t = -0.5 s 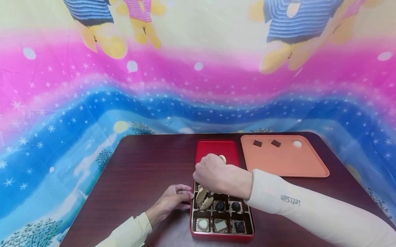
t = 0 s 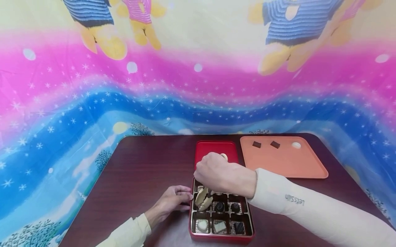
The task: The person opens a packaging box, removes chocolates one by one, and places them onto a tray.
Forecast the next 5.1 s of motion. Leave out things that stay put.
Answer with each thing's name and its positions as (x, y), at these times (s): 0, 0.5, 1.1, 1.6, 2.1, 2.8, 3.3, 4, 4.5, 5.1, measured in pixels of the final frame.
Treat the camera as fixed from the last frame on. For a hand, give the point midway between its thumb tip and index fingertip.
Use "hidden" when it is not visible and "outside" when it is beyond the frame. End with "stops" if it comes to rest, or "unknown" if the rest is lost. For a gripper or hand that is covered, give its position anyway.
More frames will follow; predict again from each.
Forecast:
metal tongs with cream tips: (208, 190) (213, 178) (241, 146) (264, 138) (269, 141) (269, 133) (252, 143) (236, 176) (232, 188) (227, 193)
brown square chocolate: (200, 205) (198, 199) (222, 160) (249, 148) (258, 153) stops
right hand: (213, 175) (225, 167) (256, 146) (274, 136) (280, 140) (281, 132) (265, 145) (251, 171) (243, 179) (232, 176)

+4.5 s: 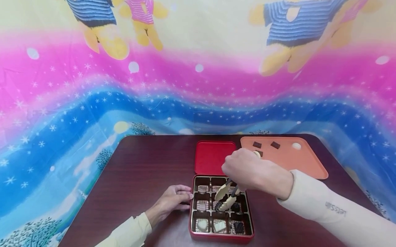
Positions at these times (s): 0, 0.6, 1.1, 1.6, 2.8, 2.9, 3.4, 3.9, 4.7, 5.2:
metal tongs with cream tips: (233, 187) (227, 192) (226, 191) (227, 189) (224, 195) (224, 195) (223, 196) (224, 195) (239, 170) (265, 144)
dark oval chocolate: (219, 206) (219, 206) (219, 206) (219, 206) (219, 206) (219, 206) (219, 206) (217, 207) (222, 186) (247, 156)
right hand: (243, 178) (232, 176) (234, 176) (236, 176) (228, 181) (227, 182) (227, 183) (228, 181) (254, 163) (280, 143)

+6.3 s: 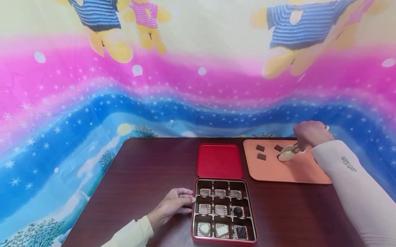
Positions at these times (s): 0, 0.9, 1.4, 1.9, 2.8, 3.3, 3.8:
metal tongs with cream tips: (295, 148) (283, 146) (258, 163) (255, 182) (249, 194) (245, 198) (246, 197)
right hand: (306, 147) (295, 145) (274, 161) (268, 178) (260, 187) (257, 190) (256, 186)

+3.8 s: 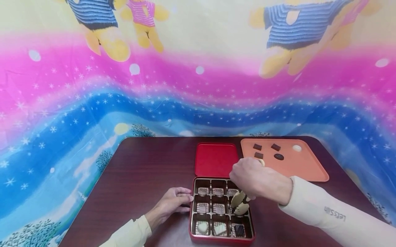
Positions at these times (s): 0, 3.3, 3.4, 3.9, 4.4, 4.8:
metal tongs with cream tips: (244, 195) hidden (281, 143) (253, 160) (231, 181) (220, 194)
dark rounded chocolate: (234, 209) (299, 158) stops

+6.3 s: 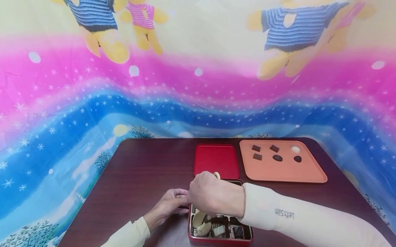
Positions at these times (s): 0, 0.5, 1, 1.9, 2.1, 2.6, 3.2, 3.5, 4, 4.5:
metal tongs with cream tips: (205, 216) (205, 217) (207, 213) (235, 162) (248, 150) (268, 147) (271, 155) (272, 155) (273, 149) (258, 155)
white heart-shaped chocolate: (199, 228) (199, 229) (199, 229) (215, 181) (230, 165) (254, 159) (262, 168) stops
right hand: (210, 207) (208, 201) (213, 203) (251, 162) (265, 151) (279, 147) (281, 154) (283, 154) (284, 149) (271, 157)

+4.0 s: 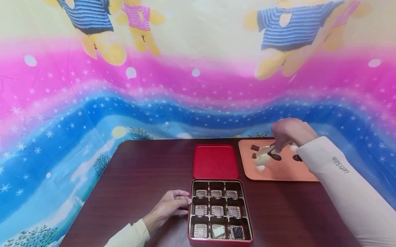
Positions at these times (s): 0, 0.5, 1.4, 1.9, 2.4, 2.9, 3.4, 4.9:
metal tongs with cream tips: (272, 149) (256, 155) (232, 202) (228, 210) (226, 216) (225, 219) (225, 214) (283, 150)
white square chocolate: (218, 231) (218, 231) (218, 231) (218, 231) (218, 231) (216, 232) (216, 232) (267, 163)
right hand: (282, 149) (269, 156) (247, 195) (240, 205) (234, 206) (230, 205) (233, 205) (293, 150)

